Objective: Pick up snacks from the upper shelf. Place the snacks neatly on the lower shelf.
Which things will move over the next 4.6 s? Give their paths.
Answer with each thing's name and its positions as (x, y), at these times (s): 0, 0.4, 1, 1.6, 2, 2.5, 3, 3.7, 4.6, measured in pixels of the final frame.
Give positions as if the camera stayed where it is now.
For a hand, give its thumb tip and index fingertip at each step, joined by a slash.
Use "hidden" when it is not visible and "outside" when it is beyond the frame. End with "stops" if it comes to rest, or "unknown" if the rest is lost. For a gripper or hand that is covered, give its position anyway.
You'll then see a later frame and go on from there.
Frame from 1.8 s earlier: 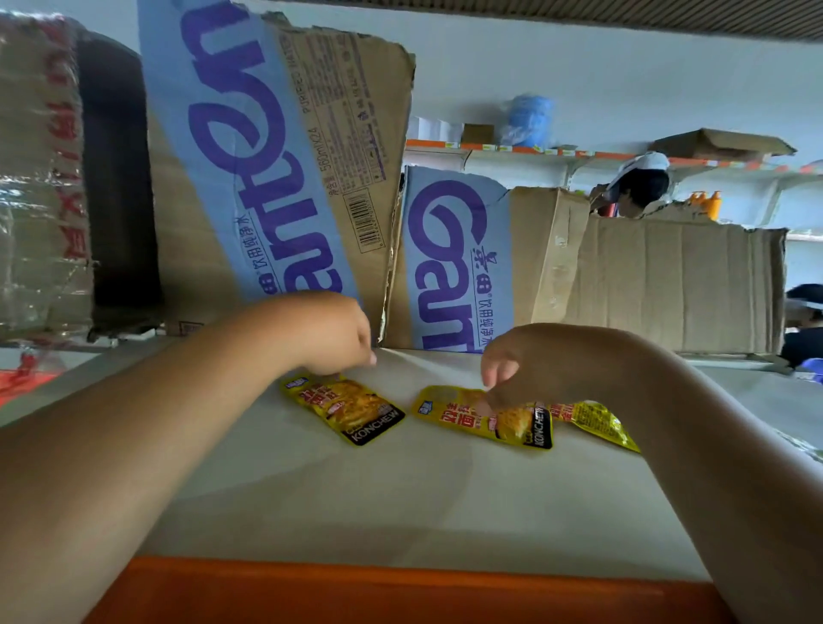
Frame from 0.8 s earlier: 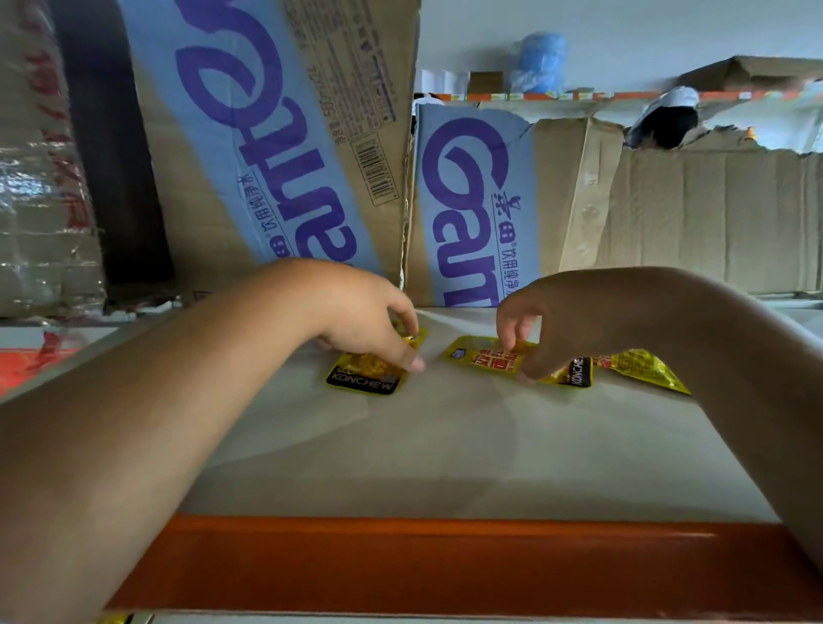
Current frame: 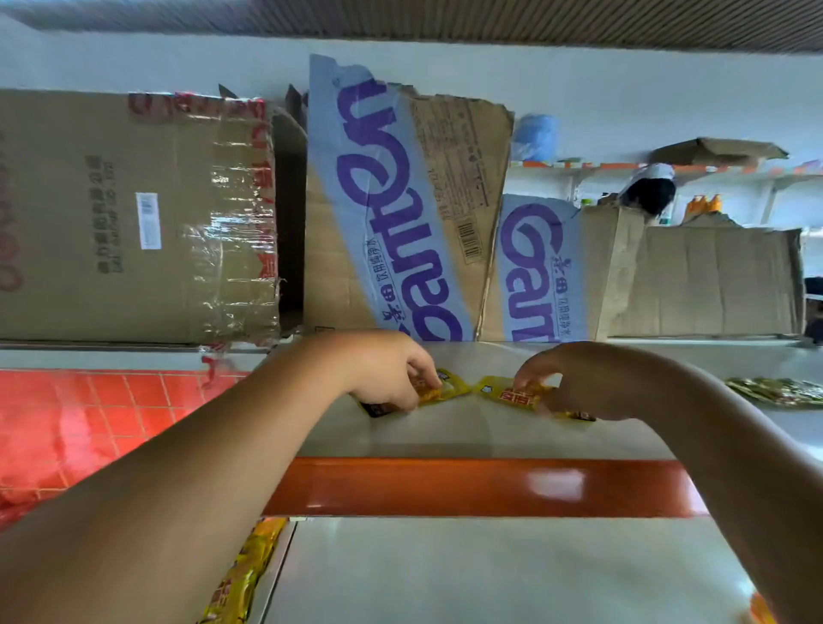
yellow snack packet: (414, 392) (187, 424) outside outside outside (19, 609) (14, 619) (6, 618) (82, 613)
yellow snack packet: (530, 399) (316, 424) outside (2, 474) (69, 491) (95, 593) (85, 618) (84, 617) hidden
left hand: (415, 408)/(445, 385) (178, 442)/(210, 410) outside outside outside outside/(1, 610) outside outside outside/(59, 623)
right hand: (534, 409)/(510, 385) (311, 434)/(304, 413) outside outside/(5, 469) (47, 511)/(72, 487) (50, 614)/(108, 586) outside/(91, 619) outside/(82, 621) outside/(97, 617)

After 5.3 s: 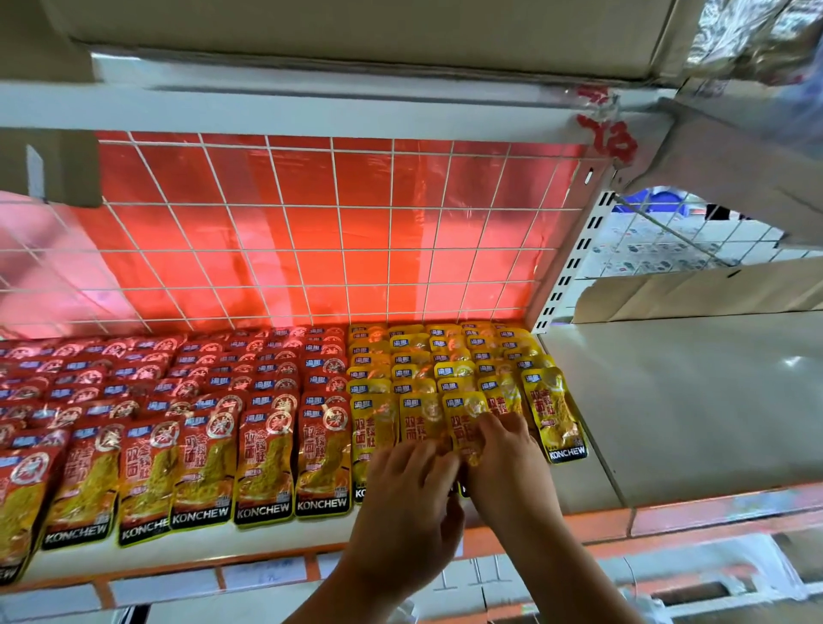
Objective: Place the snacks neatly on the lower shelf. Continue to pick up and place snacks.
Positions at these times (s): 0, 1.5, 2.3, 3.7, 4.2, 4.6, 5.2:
left hand: (462, 504)/(460, 474) (463, 440)/(439, 386) outside outside outside outside outside
right hand: (458, 457)/(472, 421) (470, 418)/(474, 384) outside outside outside outside outside

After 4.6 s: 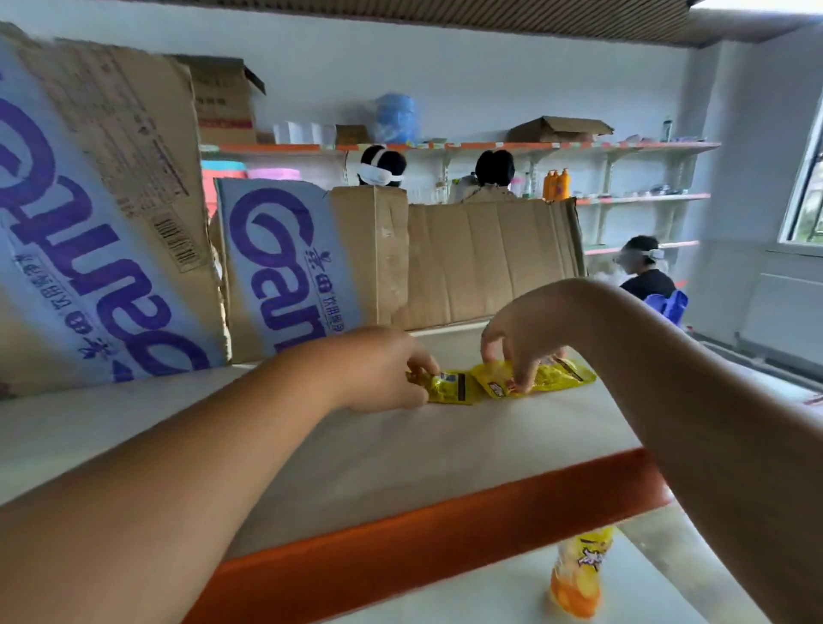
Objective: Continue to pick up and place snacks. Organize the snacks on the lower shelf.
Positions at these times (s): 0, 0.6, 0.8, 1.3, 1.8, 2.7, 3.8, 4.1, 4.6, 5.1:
yellow snack packet: (435, 386) (385, 364) (366, 376) (368, 401) (336, 387) (335, 388) (161, 447) outside outside outside
yellow snack packet: (532, 376) (510, 368) (494, 359) (439, 375) (444, 372) (485, 372) (304, 433) outside outside outside
left hand: (429, 394)/(445, 374) (363, 348)/(374, 364) (345, 352)/(358, 367) (404, 378)/(397, 378) (372, 394)/(358, 369) (371, 392)/(355, 367) (150, 483)/(150, 443) outside unknown
right hand: (521, 394)/(487, 363) (481, 383)/(467, 346) (473, 351)/(465, 339) (435, 371)/(419, 360) (449, 378)/(427, 367) (450, 382)/(448, 358) (262, 458)/(266, 423) outside outside outside

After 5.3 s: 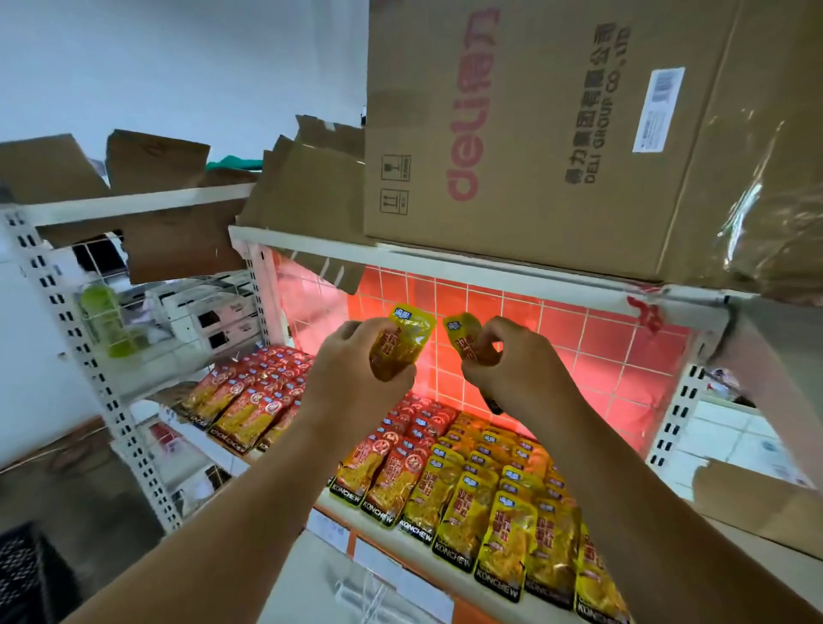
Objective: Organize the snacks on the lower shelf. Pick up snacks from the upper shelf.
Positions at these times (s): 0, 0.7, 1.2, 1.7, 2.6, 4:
yellow snack packet: (397, 345) (471, 462) (551, 547) (569, 584) (567, 591) (570, 596)
yellow snack packet: (475, 354) (562, 467) (626, 599) (625, 607) (627, 613) (624, 614)
left hand: (413, 367)/(396, 326) (467, 469)/(470, 431) (538, 549)/(543, 513) (553, 570)/(561, 523) (536, 606)/(552, 554) (543, 590)/(553, 555)
right hand: (463, 364)/(477, 352) (523, 463)/(541, 446) (580, 566)/(613, 568) (588, 575)/(617, 574) (580, 586)/(613, 578) (575, 558)/(624, 547)

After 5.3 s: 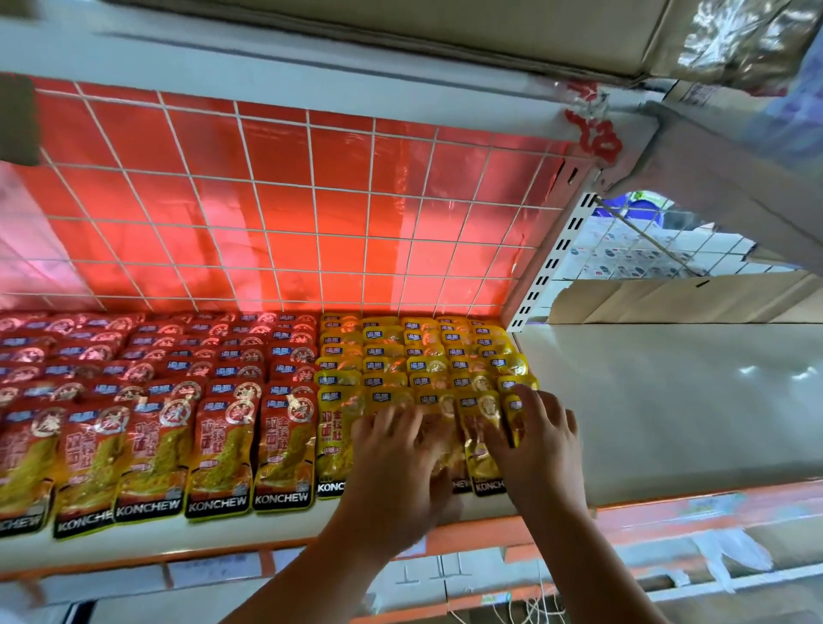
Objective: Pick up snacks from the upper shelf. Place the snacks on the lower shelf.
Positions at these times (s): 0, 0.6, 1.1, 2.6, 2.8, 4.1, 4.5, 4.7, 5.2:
left hand: (447, 477)/(445, 431) (282, 507)/(276, 449) (120, 504)/(131, 457) outside outside outside outside outside outside
right hand: (484, 425)/(511, 392) (302, 469)/(315, 430) (222, 471)/(243, 437) outside outside outside/(31, 472) (7, 537)/(42, 455) (7, 537)/(43, 455) outside

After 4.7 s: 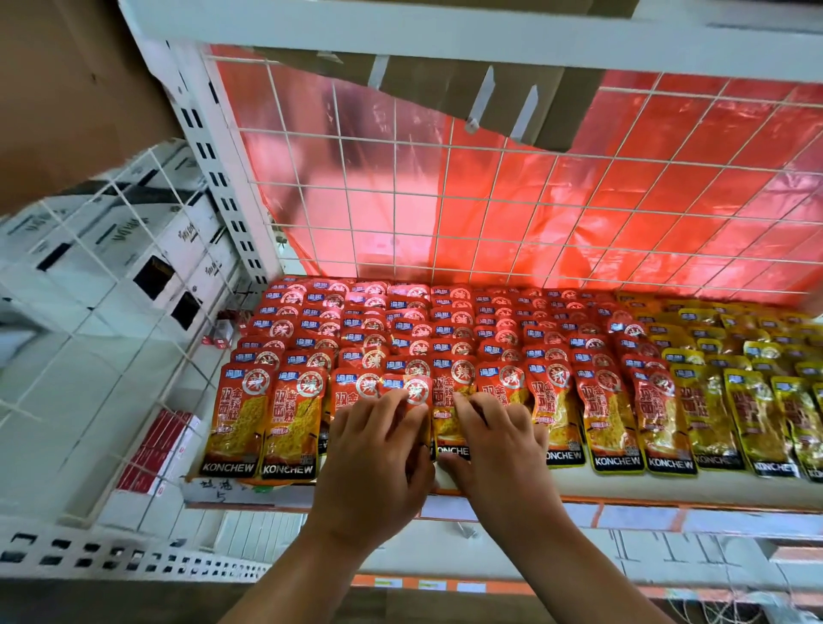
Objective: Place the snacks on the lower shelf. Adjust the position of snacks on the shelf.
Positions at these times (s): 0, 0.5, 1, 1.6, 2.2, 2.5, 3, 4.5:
left hand: (424, 445)/(418, 410) (376, 432)/(368, 404) (366, 437)/(363, 411) (367, 440)/(364, 404) (493, 467)/(494, 427) (536, 464)/(529, 427) (535, 465)/(526, 423) (560, 449)/(543, 409)
right hand: (441, 463)/(462, 400) (406, 464)/(397, 422) (388, 456)/(386, 427) (407, 457)/(401, 428) (543, 443)/(546, 408) (566, 445)/(564, 412) (559, 451)/(558, 412) (602, 448)/(606, 411)

